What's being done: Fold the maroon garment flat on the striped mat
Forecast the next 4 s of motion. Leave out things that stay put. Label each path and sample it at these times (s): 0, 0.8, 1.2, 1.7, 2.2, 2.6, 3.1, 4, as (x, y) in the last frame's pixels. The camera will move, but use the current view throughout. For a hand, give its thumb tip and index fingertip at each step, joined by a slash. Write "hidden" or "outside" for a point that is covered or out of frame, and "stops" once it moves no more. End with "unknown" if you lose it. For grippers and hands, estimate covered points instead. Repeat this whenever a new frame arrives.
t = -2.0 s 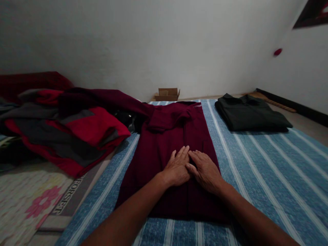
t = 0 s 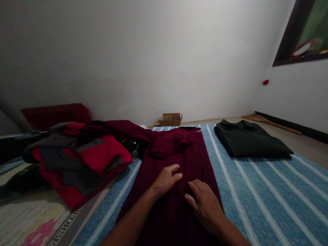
maroon long-sleeved garment: (169, 168) (169, 168) (173, 163) (175, 161) (171, 164) (170, 164) (172, 155) (172, 155)
left hand: (180, 175)/(181, 168) (158, 149)/(157, 148) (163, 134)/(163, 135) (187, 149)/(183, 150) (187, 165)/(192, 164) (186, 172)/(194, 166) (186, 171)/(194, 165) (184, 169)/(192, 163)

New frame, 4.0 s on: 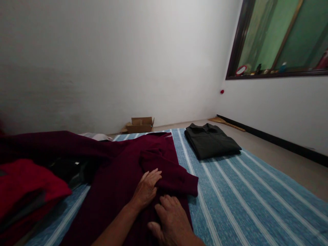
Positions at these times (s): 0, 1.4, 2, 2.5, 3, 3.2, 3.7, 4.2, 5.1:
maroon long-sleeved garment: (129, 179) (129, 179) (129, 179) (129, 179) (132, 167) (135, 165) (140, 163) (140, 161) (137, 159)
left hand: (152, 188)/(162, 178) (152, 186)/(162, 177) (150, 188)/(162, 178) (150, 190)/(161, 180) (149, 158)/(151, 157) (149, 146)/(149, 147) (154, 146)/(152, 144) (154, 139)/(153, 139) (144, 171)/(145, 168)

